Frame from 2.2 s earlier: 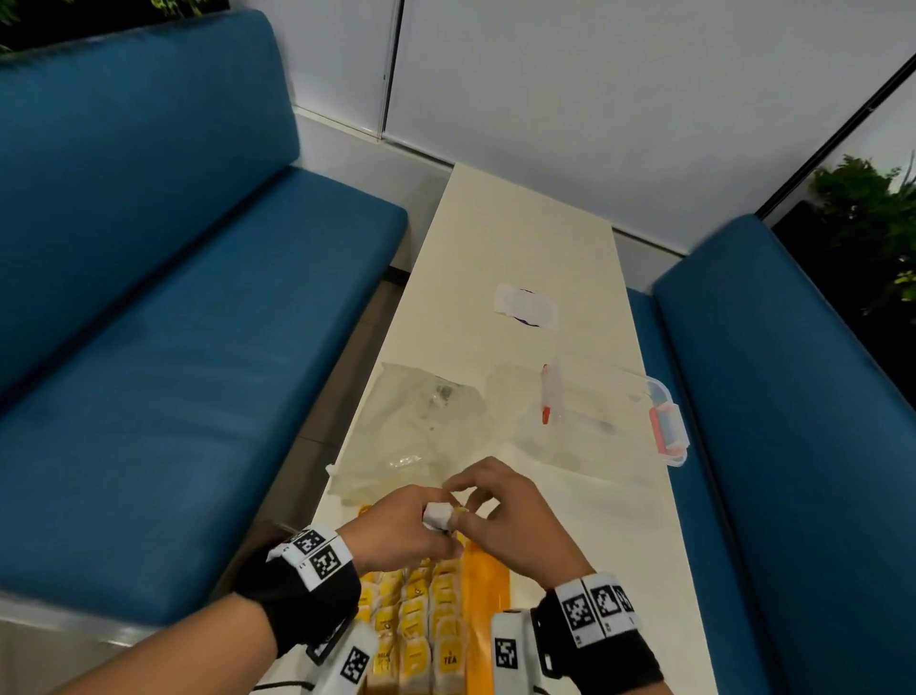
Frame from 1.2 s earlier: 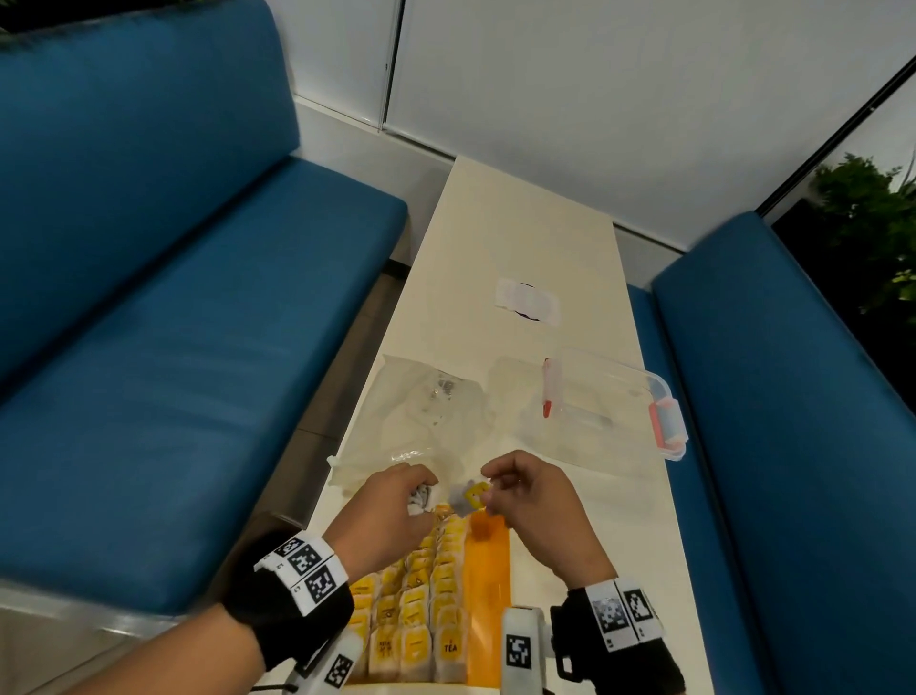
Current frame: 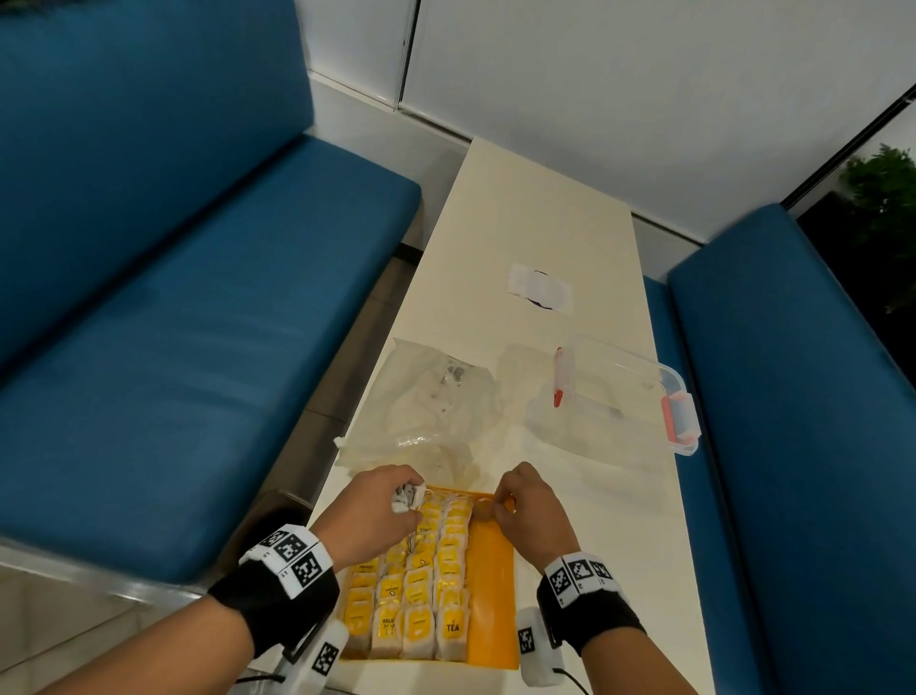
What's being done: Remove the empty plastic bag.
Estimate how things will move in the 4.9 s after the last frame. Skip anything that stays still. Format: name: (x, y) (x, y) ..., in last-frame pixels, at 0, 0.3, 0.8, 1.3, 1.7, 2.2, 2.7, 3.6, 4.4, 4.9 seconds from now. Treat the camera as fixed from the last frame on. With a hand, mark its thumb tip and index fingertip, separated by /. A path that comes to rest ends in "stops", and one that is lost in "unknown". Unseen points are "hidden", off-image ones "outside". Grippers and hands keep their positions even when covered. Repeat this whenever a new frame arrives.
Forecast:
handful of tea bags: (406, 497) (407, 499) (428, 509) (417, 506) (405, 499) (405, 499) (404, 526) (425, 519) (419, 492) (404, 489)
tea bag with yellow tag: hidden hidden (445, 511) (457, 504) (480, 532) (479, 534) (482, 521) hidden (481, 532) (481, 532)
tea bag with yellow tag: hidden hidden hidden hidden hidden hidden hidden (450, 497) (461, 476) (487, 592)
left hand: (421, 510)/(425, 483) (426, 514)/(429, 486) (462, 534)/(468, 513) (454, 524)/(462, 506) (436, 514)/(438, 474) (435, 513)/(429, 475) (446, 498)/(442, 481) (449, 501)/(466, 470) (445, 500)/(448, 498) (426, 492)/(431, 470)
right hand: (488, 503)/(497, 506) (492, 500)/(500, 500) (461, 509)/(450, 504) (481, 494)/(474, 490) (500, 525)/(485, 527) (490, 512)/(483, 513) (493, 501)/(497, 503) (451, 505)/(457, 488) (480, 477)/(478, 477) (499, 568)/(489, 571)

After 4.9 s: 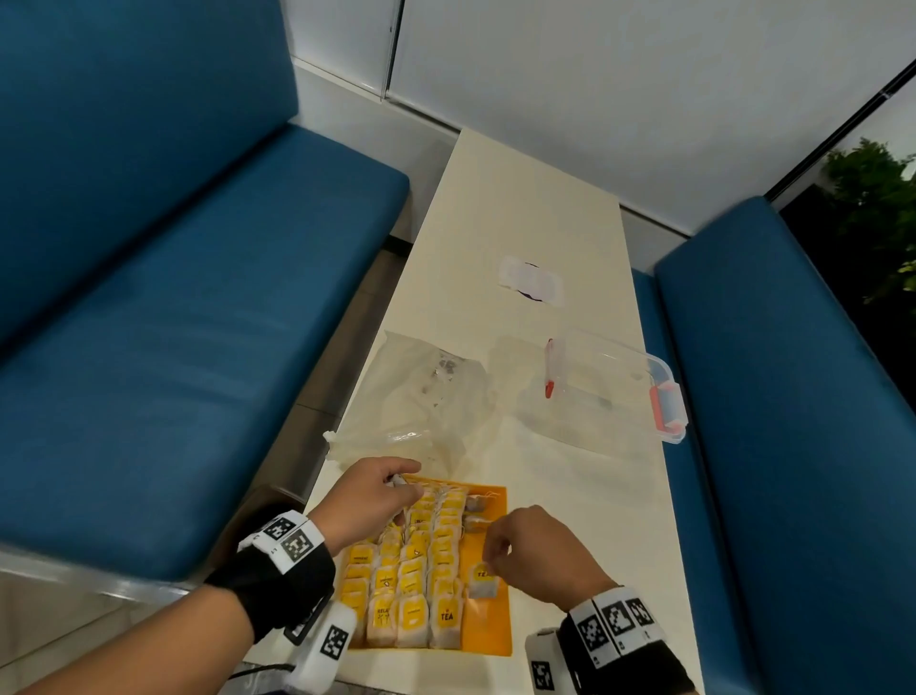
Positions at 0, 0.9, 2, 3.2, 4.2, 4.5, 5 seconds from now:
handful of tea bags: (398, 481) hidden (404, 524) (415, 496) (407, 509) (405, 513) (416, 503)
tea bag with yellow tag: (482, 580) (476, 523) (475, 533) hidden hidden hidden hidden
tea bag with yellow tag: hidden hidden (460, 493) (475, 521) (473, 538) stops
left hand: (421, 484)/(424, 462) (421, 465)/(430, 480) (442, 473)/(452, 469) (442, 505)/(448, 473) (432, 497)/(425, 460) (428, 455)/(439, 479) (431, 462)/(452, 481)
right hand: (494, 557)/(484, 560) (491, 499)/(489, 501) (473, 495)/(469, 486) (484, 487)/(475, 488) (486, 509)/(486, 514) (481, 507)/(484, 498) (417, 535)/(414, 510)

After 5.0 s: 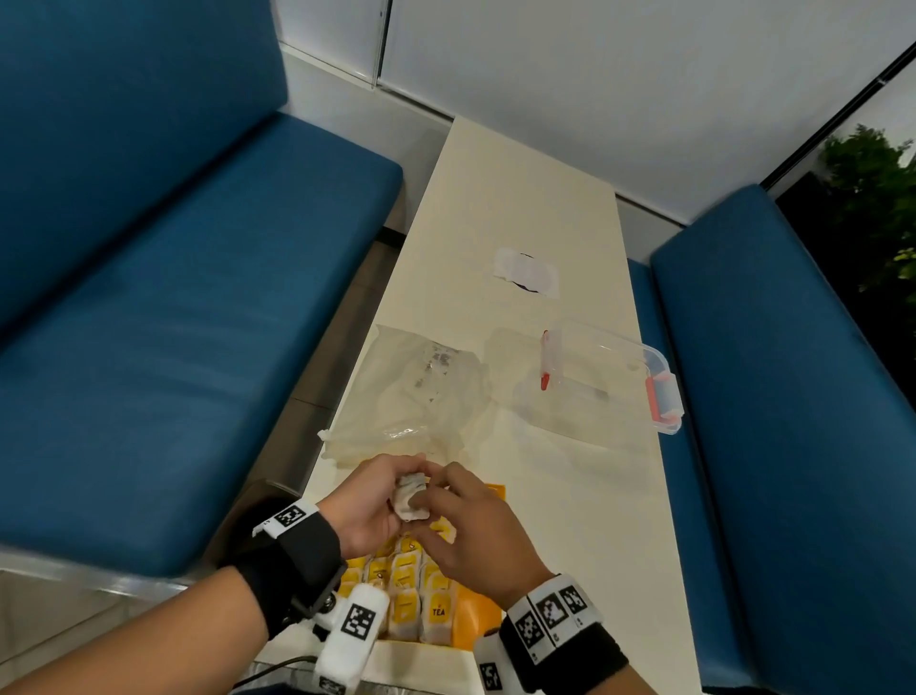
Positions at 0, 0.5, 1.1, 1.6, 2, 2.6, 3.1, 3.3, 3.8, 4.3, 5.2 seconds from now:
handful of tea bags: (411, 497) (403, 506) (400, 512) (398, 514) (397, 516) (406, 504) (417, 499) (416, 515) (407, 512) (404, 513) hidden
tea bag with yellow tag: hidden (436, 483) (472, 528) (466, 561) (467, 548) (467, 546) (468, 543) (469, 543) hidden hidden hidden
tea bag with yellow tag: hidden hidden hidden hidden hidden hidden hidden (432, 475) (470, 539) (467, 573) hidden
left hand: (426, 457)/(447, 475) (435, 456)/(449, 477) (433, 493)/(436, 474) (429, 490)/(425, 459) (423, 486)/(425, 460) (408, 438)/(434, 473) (427, 439)/(452, 479) (443, 483)/(444, 493) (432, 495)/(434, 481) (427, 488)/(430, 471) (420, 498)/(431, 478)
right hand: (412, 530)/(409, 505) (457, 481)/(447, 474) (484, 485)/(478, 489) (484, 555)/(477, 561) (480, 517)/(480, 525) (438, 503)/(442, 482) (432, 487)/(422, 476) (453, 466)/(448, 464) (476, 476)/(468, 475) (486, 568)/(474, 571) (441, 512)/(439, 495)

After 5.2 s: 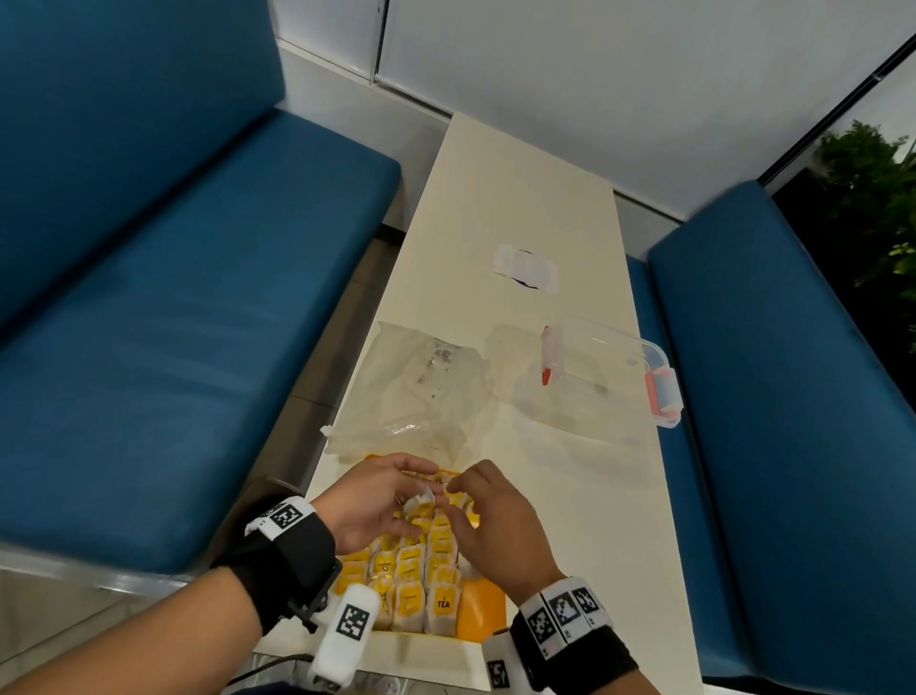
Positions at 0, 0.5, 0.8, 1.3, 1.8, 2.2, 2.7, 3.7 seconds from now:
tea bag with yellow tag: (419, 503) (422, 493) (437, 486) (449, 473) (449, 479) (473, 567) (469, 584) (521, 591)
left hand: (425, 492)/(435, 472) (424, 484)/(444, 468) (428, 476)/(449, 469) (453, 477)/(457, 471) (451, 487)/(452, 486) (383, 478)/(383, 478) (342, 513)/(352, 504) (317, 449)/(318, 460)
right hand: (446, 505)/(444, 489) (440, 493)/(428, 483) (455, 489)/(452, 480) (450, 486)/(443, 450) (475, 474)/(464, 468) (487, 548)/(470, 556) (485, 546)/(477, 544) (535, 480)/(548, 455)

